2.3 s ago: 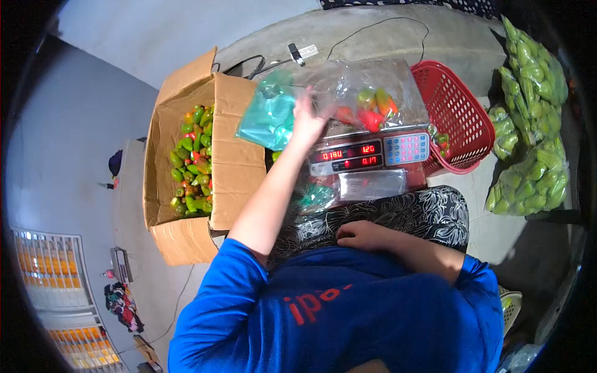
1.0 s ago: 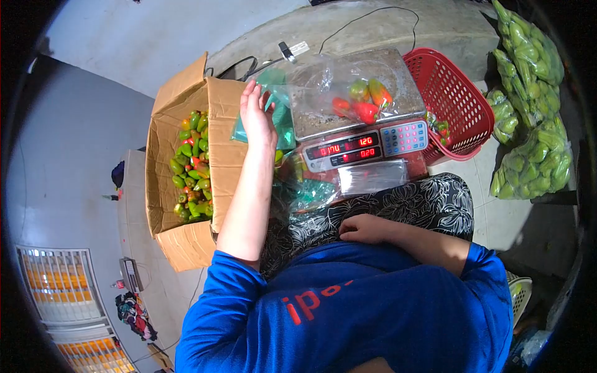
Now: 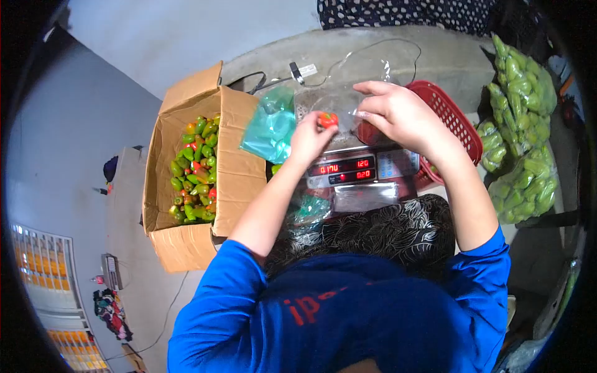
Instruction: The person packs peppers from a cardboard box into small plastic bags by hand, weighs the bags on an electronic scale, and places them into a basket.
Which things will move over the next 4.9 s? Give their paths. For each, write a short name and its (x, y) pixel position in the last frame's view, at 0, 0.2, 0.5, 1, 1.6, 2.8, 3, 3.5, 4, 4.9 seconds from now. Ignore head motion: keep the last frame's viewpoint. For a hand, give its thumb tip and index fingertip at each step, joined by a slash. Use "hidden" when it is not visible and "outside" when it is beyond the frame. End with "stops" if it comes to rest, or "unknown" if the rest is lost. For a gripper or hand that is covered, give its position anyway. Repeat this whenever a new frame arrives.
clear plastic bag of peppers: (368, 129) (368, 134) (334, 215) (347, 242) (351, 284) (341, 244) (344, 239) (344, 249) (364, 253) (318, 235)
red pepper: (326, 120) (284, 88) (325, 149) hidden hidden hidden hidden hidden hidden hidden
left hand: (334, 127)/(323, 115) (296, 95)/(282, 79) (337, 178)/(313, 122) (307, 255)/(303, 238) (323, 326)/(333, 287) (306, 304)/(324, 263) (318, 303)/(306, 256) (318, 289)/(319, 259) (292, 310)/(244, 292) (321, 186)/(329, 197)
right hand: (365, 116)/(366, 111) (374, 116)/(376, 111) (350, 201)/(355, 189) (366, 288)/(369, 277) outside/(298, 366) (340, 253)/(315, 230) (342, 247)/(323, 231) (338, 255)/(321, 248) (319, 264)/(313, 251) (329, 257)/(324, 230)

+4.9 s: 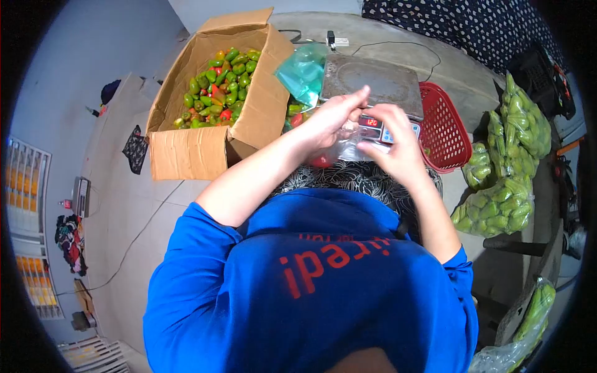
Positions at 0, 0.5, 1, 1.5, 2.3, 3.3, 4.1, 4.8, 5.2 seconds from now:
clear plastic bag of peppers: (336, 152) (345, 161) (349, 163) (371, 172) hidden (345, 165) (339, 175) (380, 149) (407, 182)
left hand: (366, 91)/(366, 106) (373, 119)/(373, 124) (344, 156)/(342, 151) (354, 175)/(356, 164) (379, 165)/(384, 156) (387, 216)/(395, 210) (385, 217)/(394, 213) (408, 92)/(413, 79) (474, 118)/(479, 108)
right hand: (363, 144)/(369, 114) (374, 134)/(373, 126) (378, 168)/(376, 161) (354, 216)/(356, 213) (358, 170)/(355, 164) (351, 164)/(355, 153) (347, 190)/(352, 179) (517, 206)/(492, 148) (335, 143)/(335, 128)

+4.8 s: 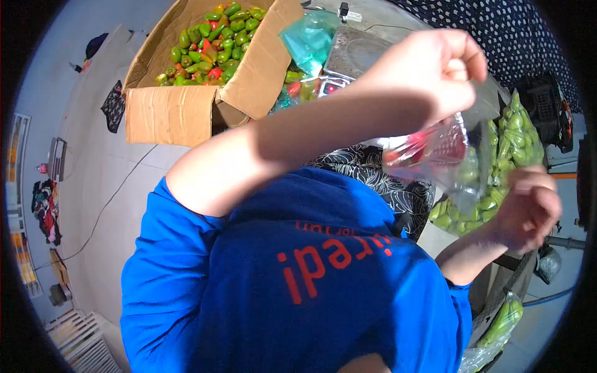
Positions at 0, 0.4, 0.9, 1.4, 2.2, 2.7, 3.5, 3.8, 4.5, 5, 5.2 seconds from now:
clear plastic bag of peppers: (420, 154) (432, 192) (369, 154) (357, 177) (356, 183) (362, 190) (381, 168) (393, 147) (365, 156) (367, 208) (363, 200)
left hand: (470, 101)/(476, 87) (522, 152)/(525, 142) (349, 118)/(351, 110) (343, 181)/(361, 157) (395, 144)/(398, 146) (453, 136)/(458, 141) (360, 173)/(394, 155) (360, 149)/(358, 116) (368, 134)/(362, 120) (395, 189)/(392, 181) (412, 173)/(424, 156)
right hand: (536, 251)/(532, 190) (351, 127)/(350, 108) (396, 128)/(386, 134) (375, 144)/(355, 137) (357, 177)/(350, 161) (358, 146)/(363, 132) (388, 140)/(375, 136) (429, 134)/(404, 111) (400, 146)/(379, 123) (374, 148)/(362, 137) (391, 148)/(372, 133)

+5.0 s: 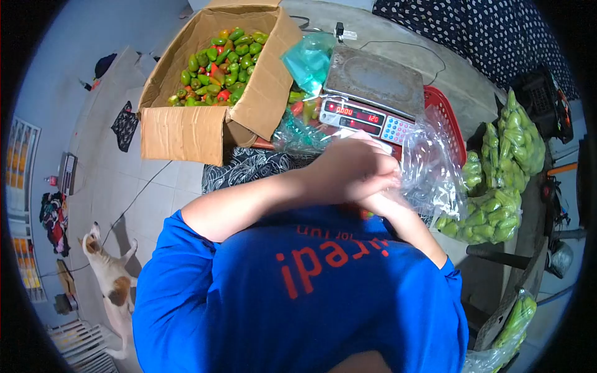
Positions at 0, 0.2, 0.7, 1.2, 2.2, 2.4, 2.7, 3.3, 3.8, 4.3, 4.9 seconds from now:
clear plastic bag of peppers: (366, 209) (360, 200) (382, 169) (372, 159) (368, 145) (370, 151) (365, 148) (366, 150) (356, 170) (385, 166) (361, 178)
left hand: (387, 186)/(385, 180) (397, 168)/(407, 153) (365, 190)/(389, 170) (366, 200)/(376, 159) (331, 137)/(343, 104) (342, 149)/(356, 141) (333, 121)/(352, 111) (357, 175)/(371, 134) (374, 154)/(382, 152) (311, 21)/(340, 37) (352, 153)/(356, 148)
right hand: (370, 155)/(358, 145) (384, 153)/(366, 141) (388, 138)/(363, 128) (404, 137)/(382, 111) (397, 131)/(383, 108) (401, 135)/(386, 111) (398, 134)/(380, 113) (397, 131)/(378, 111) (346, 160)/(340, 155) (379, 159)/(369, 159) (371, 163)/(365, 167)

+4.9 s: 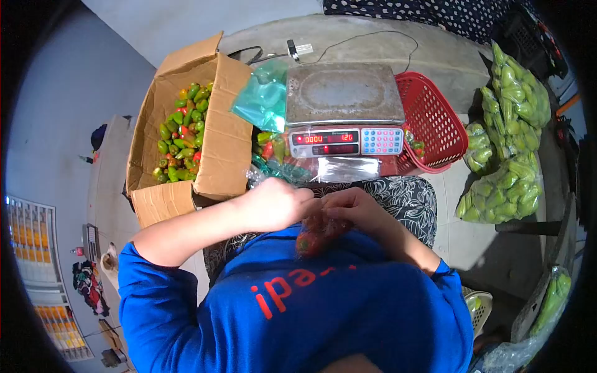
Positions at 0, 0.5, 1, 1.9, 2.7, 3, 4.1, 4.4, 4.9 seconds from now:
clear plastic bag of peppers: (318, 233) (322, 228) (224, 94) (262, 243) (256, 265) (248, 196) (259, 176) (242, 172) (255, 240)
left hand: (301, 210)/(304, 203) (306, 212)/(306, 202) (216, 120)/(240, 138) (233, 218)/(235, 209) (224, 245)/(229, 239) (248, 190)/(254, 205) (266, 208)/(267, 220) (251, 172)/(265, 176) (247, 229)/(249, 224)
right hand: (327, 213)/(323, 217) (342, 206)/(321, 196) (266, 147)/(247, 104) (289, 228)/(276, 221) (263, 252)/(260, 248) (273, 183)/(277, 181) (284, 198)/(290, 189) (272, 185)/(271, 178) (267, 243)/(271, 233)

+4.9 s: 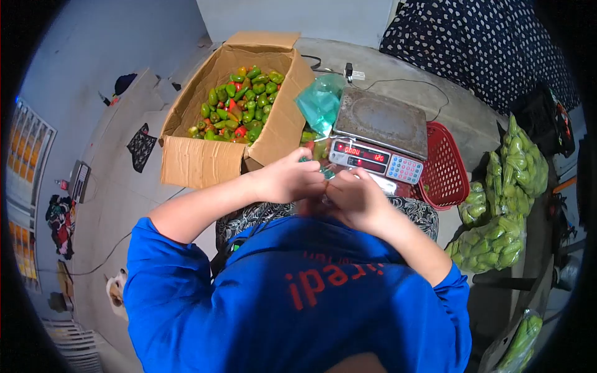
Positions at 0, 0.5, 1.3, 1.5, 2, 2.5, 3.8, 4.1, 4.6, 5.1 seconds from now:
clear plastic bag of peppers: (315, 205) (328, 181) (346, 181) (342, 259) (346, 197) (330, 190) (355, 197) (381, 179) (363, 186) (362, 179)
left hand: (307, 195)/(310, 191) (320, 194)/(318, 192) (322, 204)/(324, 201) (326, 220)/(328, 219) (332, 180)/(332, 178) (332, 171)/(326, 182) (350, 204)/(347, 203) (375, 188)/(379, 182) (363, 183)/(362, 180) (364, 179)/(361, 177)
right hand: (329, 208)/(337, 199) (328, 195)/(338, 191) (356, 171)/(335, 169) (360, 240)/(354, 229) (343, 178)/(351, 177) (343, 188)/(340, 182) (369, 211)/(357, 206) (389, 191)/(383, 188) (368, 189)/(369, 185) (367, 182)/(367, 177)

